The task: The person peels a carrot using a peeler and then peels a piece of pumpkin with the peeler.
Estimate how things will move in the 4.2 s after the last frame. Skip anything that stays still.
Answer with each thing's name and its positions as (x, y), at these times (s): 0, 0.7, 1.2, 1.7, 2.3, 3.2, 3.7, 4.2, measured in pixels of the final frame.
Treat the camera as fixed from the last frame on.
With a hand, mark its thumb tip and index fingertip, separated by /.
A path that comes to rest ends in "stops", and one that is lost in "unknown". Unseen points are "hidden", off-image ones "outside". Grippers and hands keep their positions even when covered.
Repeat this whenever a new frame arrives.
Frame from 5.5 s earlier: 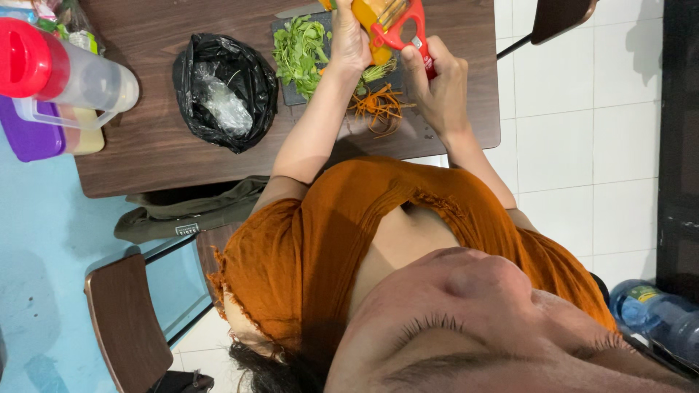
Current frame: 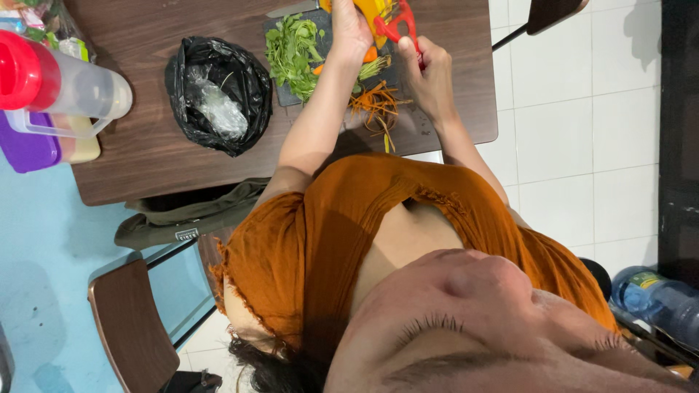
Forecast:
yellow pumpkin piece: hidden hidden (367, 38) (373, 45) (390, 25) (371, 8) stops
red peeler: (402, 26) (380, 94) (408, 38) (400, 33) (432, 8) (401, 14) (395, 22) (394, 21)
right hand: (403, 40)/(409, 65) (381, 98)/(393, 104) (409, 52)/(414, 21) (411, 58)/(409, 11) (398, 9)/(411, 2) (367, 21)/outside (386, 37)/(406, 46) (387, 37)/(410, 52)

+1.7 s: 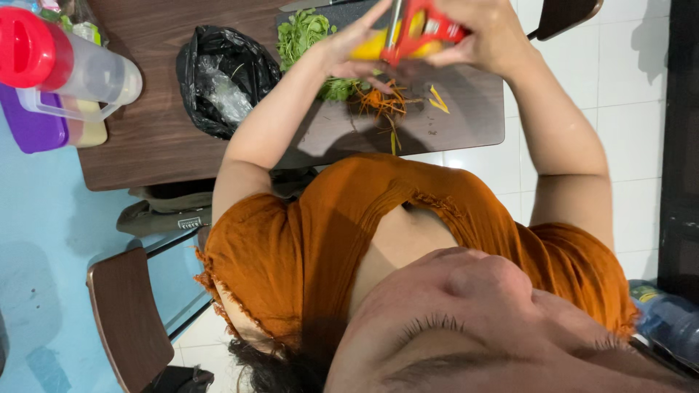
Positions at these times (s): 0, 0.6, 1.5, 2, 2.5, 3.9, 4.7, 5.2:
yellow pumpkin piece: (391, 43) (409, 24) (391, 7) (389, 7) (388, 6) (370, 59) (368, 23) (388, 15)
red peeler: (419, 31) (453, 7) (423, 11) (415, 19) (415, 19) (396, 70) (392, 104) (419, 28)
left hand: outside/(415, 45) outside/(386, 7) outside unknown
right hand: (428, 56)/(430, 9) (419, 6)/(432, 0) (388, 17)/outside (406, 34)/(425, 43) (407, 33)/(428, 50) (396, 75)/(406, 98) (394, 104)/(407, 122) (423, 44)/(434, 67)

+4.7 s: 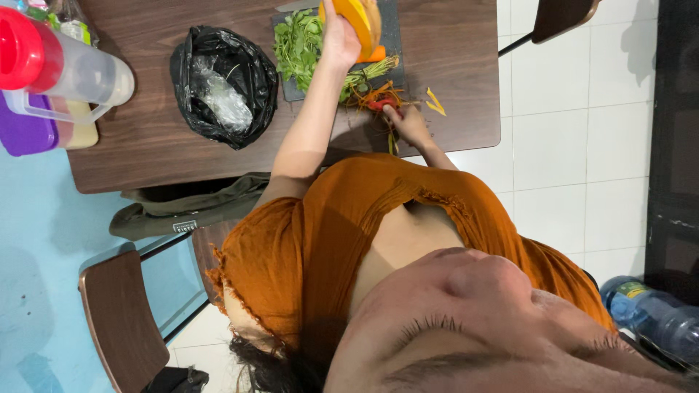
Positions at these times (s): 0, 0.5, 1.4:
yellow pumpkin piece: (359, 22) (379, 15) (383, 3)
red peeler: (383, 104) (411, 30) (405, 24)
right hand: (385, 105)/(399, 123) (415, 46)/(426, 69) (402, 40)/(411, 58)

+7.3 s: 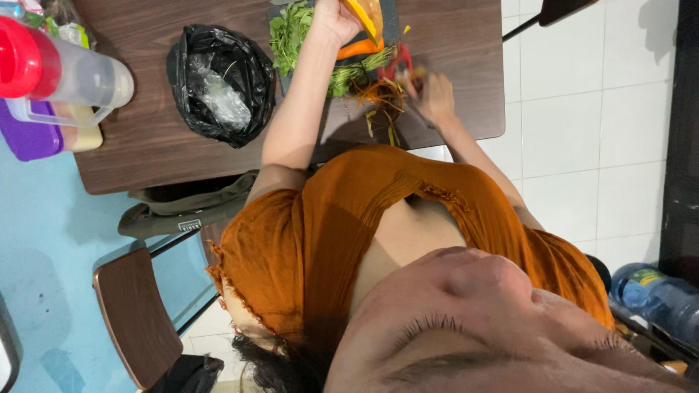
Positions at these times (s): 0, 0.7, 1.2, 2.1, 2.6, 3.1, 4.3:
yellow pumpkin piece: (366, 17) (371, 16) (366, 16) (360, 16) (362, 15) (359, 14) (352, 18)
red peeler: (402, 63) (390, 24) (391, 33) (389, 35) (390, 35) (389, 36) (386, 58)
right hand: (399, 77)/(412, 83) (386, 34)/(401, 47) (387, 48)/(403, 61) (388, 52)/(403, 67) (390, 51)/(403, 66) (391, 52)/(405, 68) (388, 71)/(397, 83)

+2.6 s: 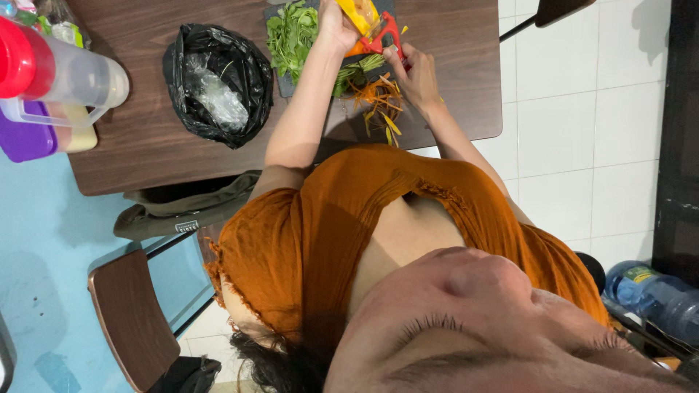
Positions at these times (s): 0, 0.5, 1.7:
red peeler: (387, 34) (385, 35) (382, 57)
right hand: (387, 51)/(400, 65) (388, 51)/(402, 67) (385, 71)/(394, 82)

